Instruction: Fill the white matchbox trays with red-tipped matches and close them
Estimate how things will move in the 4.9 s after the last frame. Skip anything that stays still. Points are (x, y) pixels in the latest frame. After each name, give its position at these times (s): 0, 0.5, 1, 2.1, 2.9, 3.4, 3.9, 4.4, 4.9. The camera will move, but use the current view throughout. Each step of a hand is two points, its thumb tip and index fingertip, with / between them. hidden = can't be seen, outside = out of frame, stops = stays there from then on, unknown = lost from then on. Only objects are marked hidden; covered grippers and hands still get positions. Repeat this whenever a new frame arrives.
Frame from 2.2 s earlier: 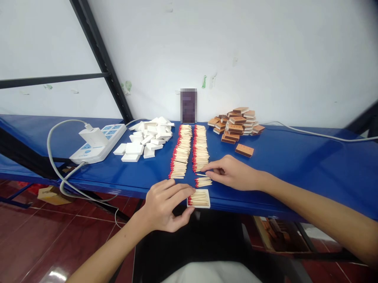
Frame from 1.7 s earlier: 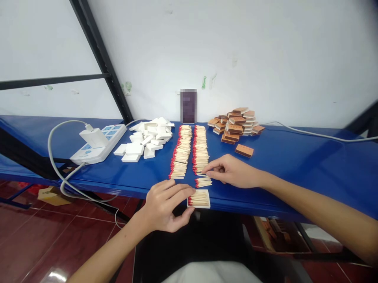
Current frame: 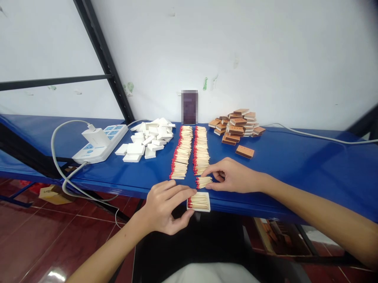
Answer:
right hand: (207, 187)/(203, 181) (208, 187)/(203, 182) (208, 191)/(202, 181) (207, 189)/(203, 183) (207, 190)/(202, 187) (208, 190)/(200, 186) (207, 190)/(203, 190) (208, 186)/(206, 190) (216, 186)/(218, 188)

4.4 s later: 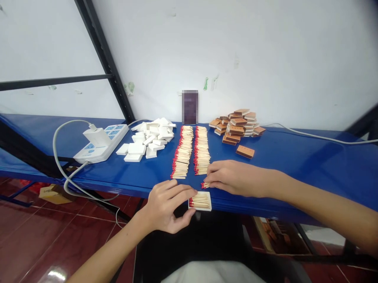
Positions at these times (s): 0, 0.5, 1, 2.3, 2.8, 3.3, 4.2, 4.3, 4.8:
bunch of red-tipped matches: (207, 185) (210, 185) (210, 181) (199, 191) stops
left hand: (192, 208)/(197, 197) (194, 207)/(198, 193) (196, 208)/(195, 194) (197, 204)/(193, 191) stops
right hand: (209, 186)/(207, 189) (217, 185)/(218, 187) (218, 183)/(217, 187) (204, 197)/(209, 199) (202, 193)/(202, 194) (203, 195)/(207, 193) (206, 196)/(210, 198) (207, 193)/(210, 195) (206, 192)/(207, 192)

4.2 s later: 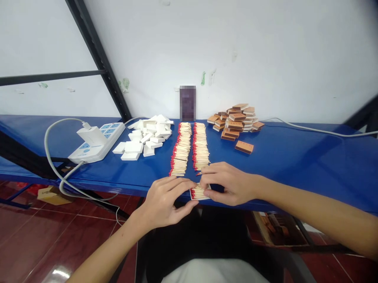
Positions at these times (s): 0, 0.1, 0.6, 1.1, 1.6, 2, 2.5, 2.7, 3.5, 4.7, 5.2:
right hand: (205, 193)/(209, 195) (206, 190)/(209, 192) (205, 189)/(207, 189) (209, 197)/(205, 197) (209, 193)/(208, 197) (211, 194)/(210, 199) (212, 195)/(213, 200) (212, 196)/(212, 200) (209, 192)/(209, 197) (204, 190)/(209, 192) (209, 178)/(212, 182)

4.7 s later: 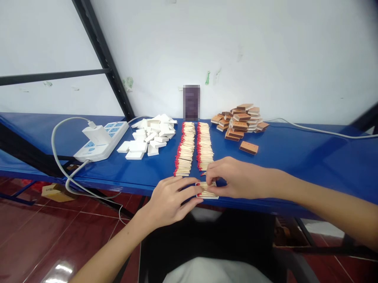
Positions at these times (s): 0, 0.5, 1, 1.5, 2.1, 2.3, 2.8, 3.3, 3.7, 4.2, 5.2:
right hand: (209, 190)/(214, 192) (213, 178)/(217, 182) (211, 174)/(210, 171) (213, 175)/(212, 177) (211, 171)/(208, 172) (213, 173)/(210, 176) (214, 173)/(212, 176) (213, 172)/(217, 178) (212, 173)/(207, 175) (213, 173)/(206, 177) (217, 171)/(210, 174)

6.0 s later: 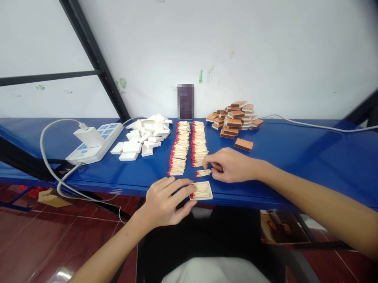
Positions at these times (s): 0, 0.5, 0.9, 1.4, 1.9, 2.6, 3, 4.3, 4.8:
right hand: (215, 173)/(208, 172) (212, 172)/(207, 174) (213, 171)/(207, 171) (207, 174)/(204, 172) (207, 176)/(202, 177) (204, 174)/(205, 175) (204, 173)/(205, 175) (205, 175)/(207, 175) (206, 176)/(203, 174)

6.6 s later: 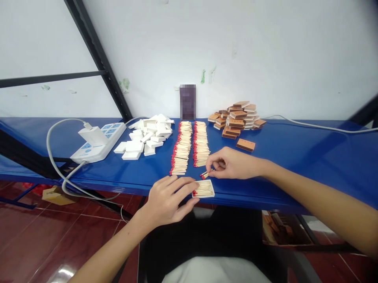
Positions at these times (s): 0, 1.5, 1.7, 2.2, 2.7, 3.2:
small bunch of red-tipped matches: (206, 175) (205, 173) (205, 173) (206, 170) (201, 179) (201, 183)
left hand: (195, 197)/(198, 187) (197, 198)/(199, 188) (196, 197)/(198, 186) (196, 195)/(197, 184) (195, 193)/(197, 178) (195, 194)/(197, 183)
right hand: (210, 176)/(210, 176) (206, 176)/(206, 177) (209, 176)/(208, 176) (209, 173)/(210, 173) (202, 182)/(205, 182) (203, 186)/(206, 185)

